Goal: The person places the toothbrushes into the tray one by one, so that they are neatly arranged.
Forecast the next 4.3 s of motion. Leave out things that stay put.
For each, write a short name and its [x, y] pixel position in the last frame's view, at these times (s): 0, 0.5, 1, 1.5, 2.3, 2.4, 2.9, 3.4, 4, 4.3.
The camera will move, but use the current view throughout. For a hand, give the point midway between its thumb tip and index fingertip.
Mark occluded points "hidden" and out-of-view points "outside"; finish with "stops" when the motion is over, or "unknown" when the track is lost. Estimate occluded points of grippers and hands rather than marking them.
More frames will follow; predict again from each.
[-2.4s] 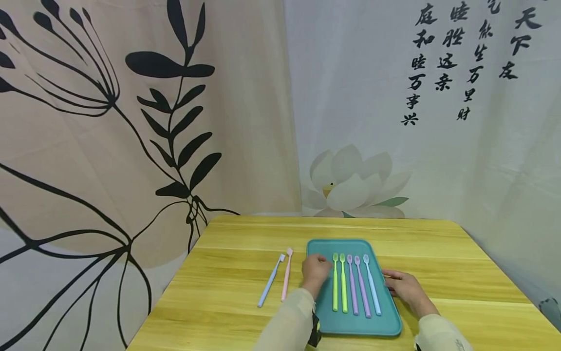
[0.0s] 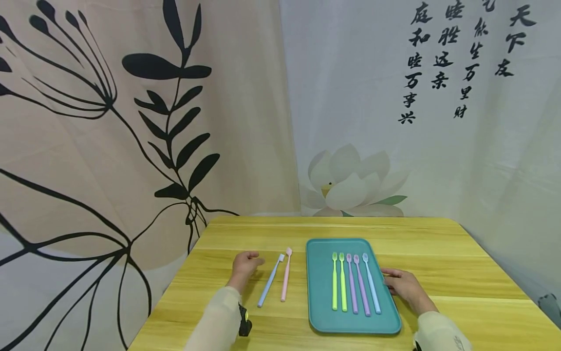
light blue toothbrush: [270, 281] [270, 281] [270, 281] [270, 281] [271, 280] [271, 280] [270, 280] [268, 279] [269, 270] [272, 266]
left hand: [256, 257] [257, 267] [261, 270] [265, 273] [268, 276] [268, 276] [267, 276] [265, 275] [264, 266] [268, 262]

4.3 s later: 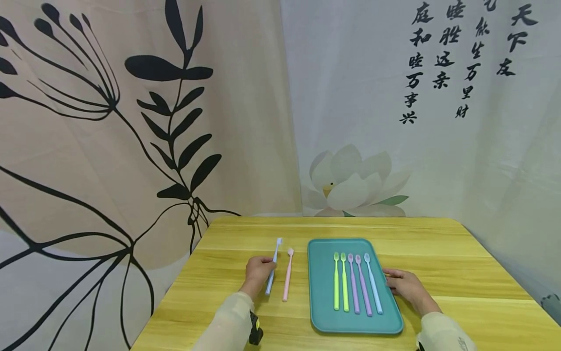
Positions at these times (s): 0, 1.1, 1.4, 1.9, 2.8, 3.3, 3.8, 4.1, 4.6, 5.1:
light blue toothbrush: [273, 266] [297, 262] [304, 263] [316, 265] [329, 272] [330, 277] stops
left hand: [270, 262] [293, 258] [301, 259] [311, 262] [325, 267] [323, 275] [323, 272] [317, 263] [299, 258] [286, 258]

